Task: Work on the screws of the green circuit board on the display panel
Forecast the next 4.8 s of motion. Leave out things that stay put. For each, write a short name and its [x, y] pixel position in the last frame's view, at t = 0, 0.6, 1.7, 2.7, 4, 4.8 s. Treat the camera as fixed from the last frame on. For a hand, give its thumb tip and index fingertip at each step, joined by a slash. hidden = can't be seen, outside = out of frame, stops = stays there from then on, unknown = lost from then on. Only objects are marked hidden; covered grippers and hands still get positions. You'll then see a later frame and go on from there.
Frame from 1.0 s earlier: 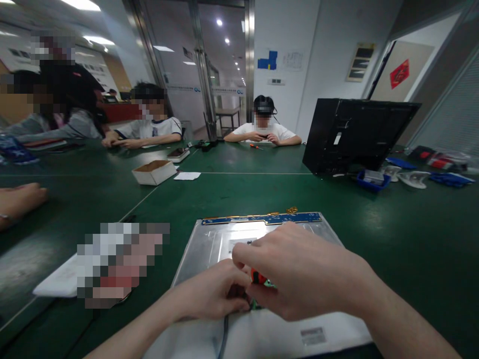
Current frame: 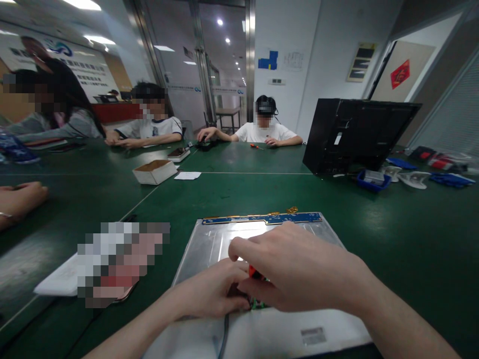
orange and black screwdriver: [254, 272] [267, 256] [303, 221] [304, 218] hidden [318, 231]
left hand: [242, 306]/[247, 307] [243, 314]/[249, 312] [249, 244]/[248, 243] [295, 264]/[298, 263] [293, 262]/[296, 262] [291, 259]/[296, 262]
right hand: [243, 283]/[243, 273] [252, 267]/[251, 254] [307, 213]/[301, 221] [312, 210]/[304, 218] unknown

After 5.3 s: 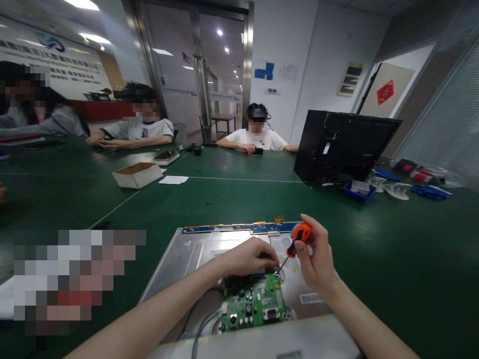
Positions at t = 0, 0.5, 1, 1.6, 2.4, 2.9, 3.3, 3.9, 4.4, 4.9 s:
right hand: [298, 241]/[296, 218] [298, 242]/[298, 220] [297, 241]/[297, 220] [296, 243]/[296, 219] [291, 248]/[290, 219] [287, 246]/[290, 221] stops

